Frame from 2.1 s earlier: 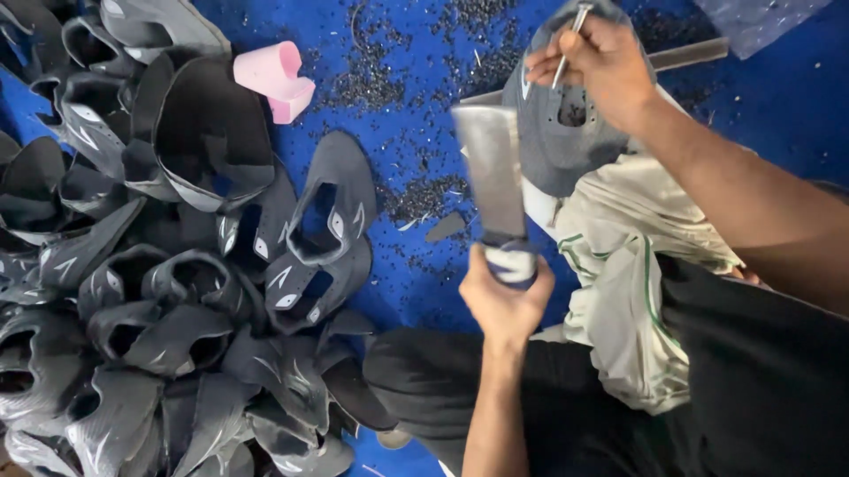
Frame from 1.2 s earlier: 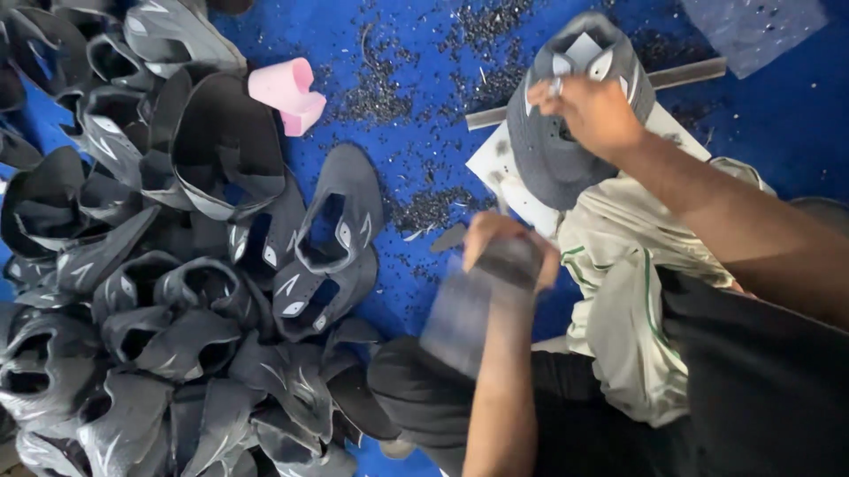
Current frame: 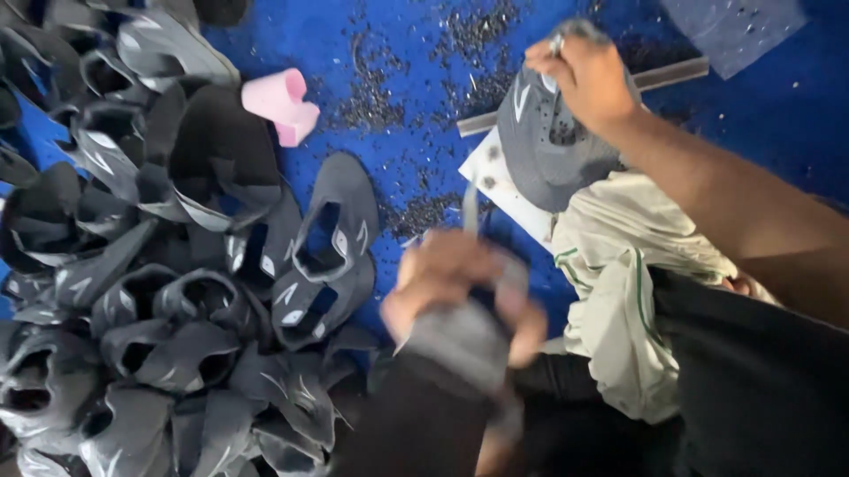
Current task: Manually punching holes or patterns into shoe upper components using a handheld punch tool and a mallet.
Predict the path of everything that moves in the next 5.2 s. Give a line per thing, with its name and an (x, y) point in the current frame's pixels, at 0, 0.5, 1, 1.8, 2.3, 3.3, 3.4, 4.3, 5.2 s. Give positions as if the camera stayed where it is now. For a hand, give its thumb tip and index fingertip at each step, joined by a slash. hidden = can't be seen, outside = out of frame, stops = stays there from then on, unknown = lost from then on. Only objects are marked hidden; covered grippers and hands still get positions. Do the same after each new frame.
flat metal striking bar with wrapped handle: (440, 391) (533, 334) (533, 334) (533, 334) (533, 334) (533, 334) (533, 334) (533, 334) (510, 278)
slim metal hole punch: (554, 49) (688, 10) outside outside (833, 69) (710, 87) (704, 83) hidden (612, 95)
gray shoe upper with white markings: (560, 126) (560, 126) (313, 87) hidden hidden hidden hidden hidden hidden
gray shoe upper with white markings: hidden hidden outside outside (663, 90) (587, 111) (583, 67) (583, 80) (574, 131)
left hand: (532, 272)/(493, 261) (507, 319)/(480, 304) (411, 174)/(406, 161) (526, 262)/(524, 253) (588, 228)/(546, 184) (526, 175)/(503, 131) (520, 148)/(477, 116) (535, 149)/(562, 109) (553, 317)/(509, 272)
right hand: (544, 56)/(541, 57) (670, 25)/(657, 19) outside outside (777, 86)/(812, 44) (698, 102)/(673, 72) (711, 87)/(689, 57) (640, 108)/(618, 65) (603, 103)/(593, 97)

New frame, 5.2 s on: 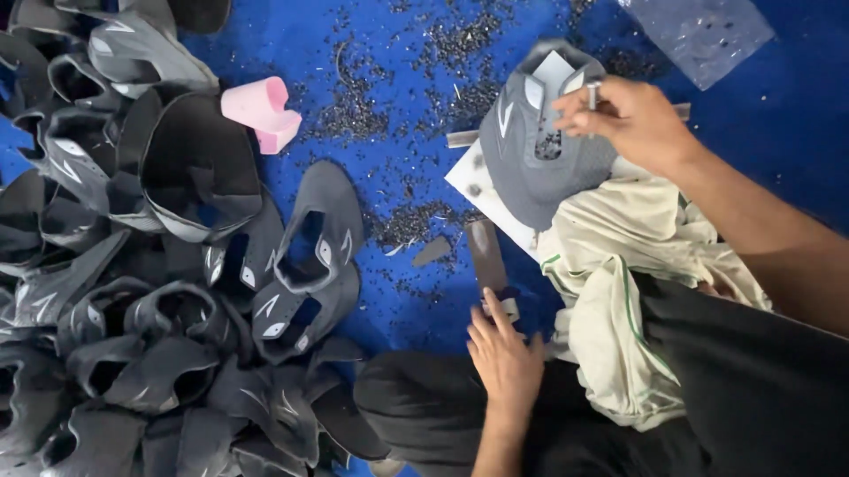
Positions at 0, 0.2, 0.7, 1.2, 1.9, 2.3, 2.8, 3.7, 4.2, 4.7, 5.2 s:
flat metal striking bar with wrapped handle: (496, 289) (496, 312) (462, 429) (488, 272) (450, 342) (529, 224) (547, 224) (469, 262) (516, 214) (514, 211) (511, 208)
slim metal hole punch: (592, 103) (569, 117) (566, 141) (580, 101) (580, 91) (603, 72) (594, 78) (533, 120) (538, 127) (542, 116) (539, 110)
left hand: (534, 324)/(491, 279) (525, 349)/(478, 309) (545, 345)/(496, 311) (550, 310)/(510, 301) (558, 302)/(517, 296) (565, 269)/(532, 256) (565, 265)/(537, 251) (527, 293)/(494, 291) (541, 267)/(511, 255) (541, 263)/(507, 250) (536, 255)/(506, 245)
right hand: (583, 111)/(573, 105) (558, 126)/(555, 128) (564, 148)/(546, 140) (569, 101)/(559, 109) (570, 93)/(561, 97) (581, 80)/(570, 87) (589, 80)/(571, 81) (530, 113)/(526, 119) (537, 136)/(518, 129) (533, 122)/(521, 115) (534, 113)/(521, 106)

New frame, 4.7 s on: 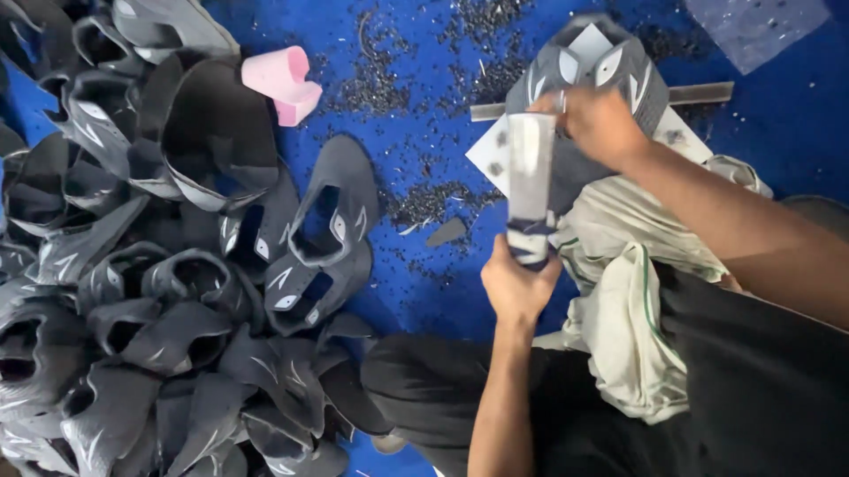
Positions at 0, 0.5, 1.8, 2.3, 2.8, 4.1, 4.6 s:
flat metal striking bar with wrapped handle: (529, 201) (528, 201) (518, 334) (541, 332) stops
slim metal hole punch: (561, 105) (559, 98) (674, 20) (707, 42) hidden hidden (629, 127)
gray shoe upper with white markings: (578, 114) (578, 114) (578, 114) (617, 48) hidden hidden hidden
gray shoe upper with white markings: hidden hidden hidden outside outside (576, 114) (575, 127)
left hand: (556, 255)/(521, 241) (551, 247)/(520, 236) (532, 349)/(497, 344) (549, 54)/(517, 31) (483, 287)/(467, 267) (525, 198)/(557, 158) (558, 259)/(567, 222)
right hand: (552, 111)/(540, 104) (553, 101)/(539, 94) (681, 2)/(667, 13) (683, 45)/(681, 30) outside (636, 175)/(606, 132) (622, 137)/(608, 123)

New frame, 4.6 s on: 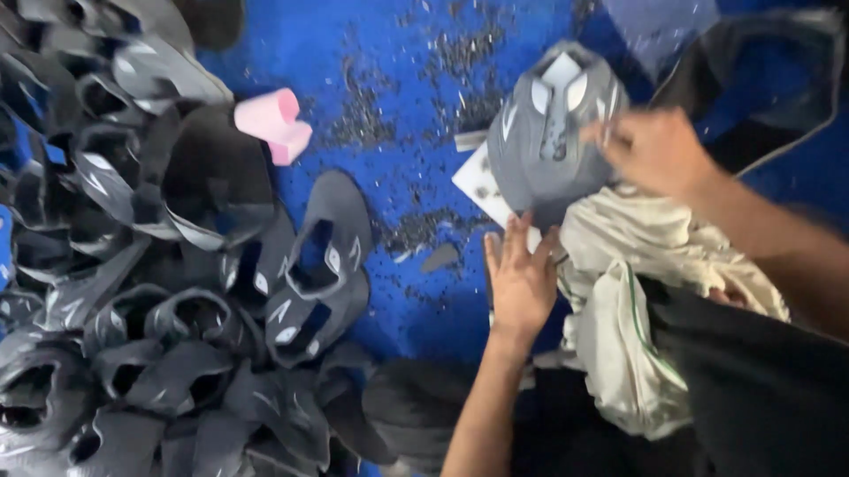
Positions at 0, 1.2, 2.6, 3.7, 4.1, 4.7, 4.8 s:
flat metal striking bar with wrapped handle: (525, 364) (517, 237) (477, 235) (499, 237) (395, 424) (388, 383) (440, 367)
slim metal hole punch: (608, 133) (599, 60) (575, 59) (600, 32) (532, 109) (535, 89) (536, 97)
left hand: (548, 266)/(555, 229) (548, 279)/(522, 269) (551, 262)/(496, 244) (540, 280)/(512, 270) (518, 325)/(469, 322) (517, 278)/(481, 283) (520, 265)/(492, 267)
right hand: (601, 142)/(587, 130) (583, 71)/(577, 83) (567, 53)/(561, 62) (596, 18)/(592, 23) (527, 112)/(519, 120) (529, 92)/(524, 96) (528, 106)/(521, 106)

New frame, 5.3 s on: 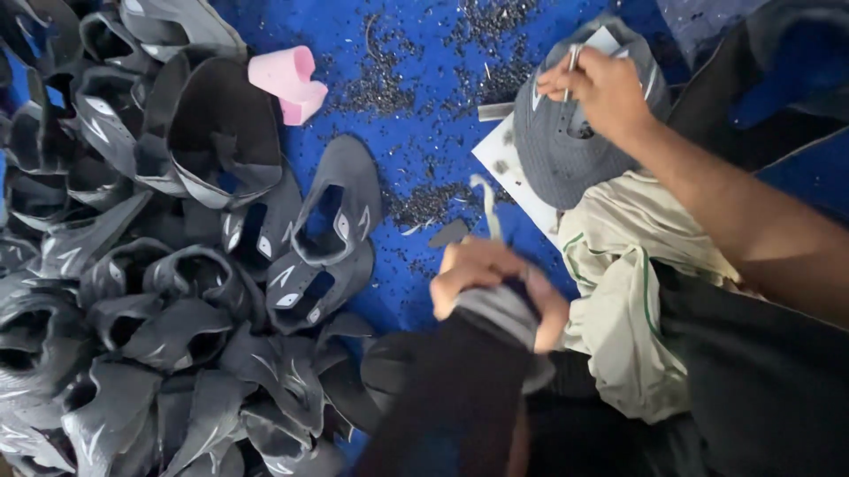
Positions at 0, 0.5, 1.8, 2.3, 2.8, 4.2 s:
flat metal striking bar with wrapped handle: (462, 378) (487, 250) (528, 349) (551, 352) stops
slim metal hole punch: (570, 73) (579, 54) (696, 10) (801, 79) hidden (645, 146)
gray shoe upper with white markings: (580, 119) (580, 119) (580, 119) (635, 87) hidden hidden
gray shoe upper with white markings: (767, 86) (767, 86) (767, 86) (803, 114) (640, 211) (600, 123)
left hand: (541, 261)/(496, 250) (551, 269)/(509, 262) (522, 356)/(492, 343) (584, 59)/(561, 51) (566, 214)/(550, 170) (553, 195)/(565, 160)
right hand: (562, 74)/(561, 80) (574, 44)/(570, 54) outside/(678, 20) (804, 97)/(781, 83) (652, 186)/(658, 160) (650, 151)/(625, 112)

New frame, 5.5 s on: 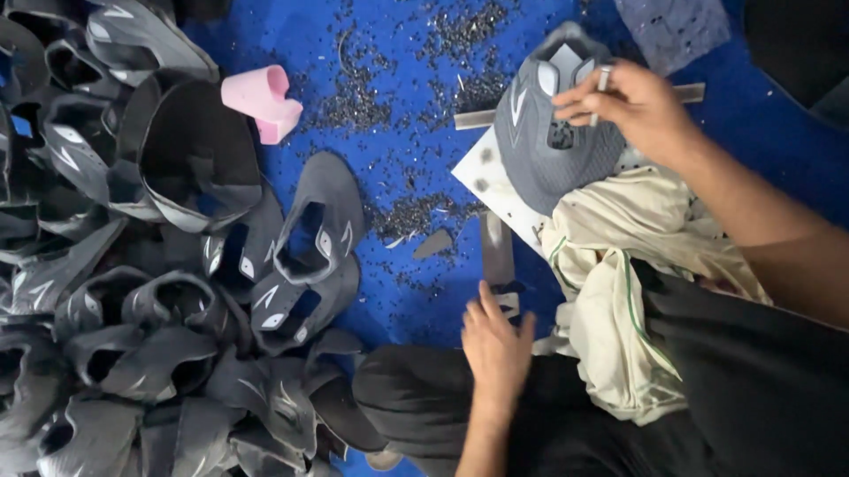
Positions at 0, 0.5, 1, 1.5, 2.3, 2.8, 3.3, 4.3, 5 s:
flat metal striking bar with wrapped handle: (501, 291) (509, 320) (563, 212) (438, 448) (494, 391) (465, 394) (536, 237) (422, 446) (475, 395)
slim metal hole punch: (600, 93) (576, 113) (578, 104) (579, 95) (582, 97) (583, 80) (598, 52) (536, 103) (544, 107)
left hand: (524, 309)/(475, 273) (539, 357)/(495, 308) (562, 267)/(532, 251) (545, 320)/(491, 309) (550, 280)/(519, 271) (549, 270)/(505, 256) (557, 274)/(521, 267) (551, 353)/(492, 341) (528, 281)/(493, 274)
right hand: (588, 100)/(580, 100) (565, 123)/(565, 124) (574, 134)/(558, 124) (567, 103)/(560, 110) (573, 116)/(560, 117) (573, 84)/(563, 88) (596, 38)/(586, 50) (529, 110)/(521, 114) (538, 117)/(527, 118)

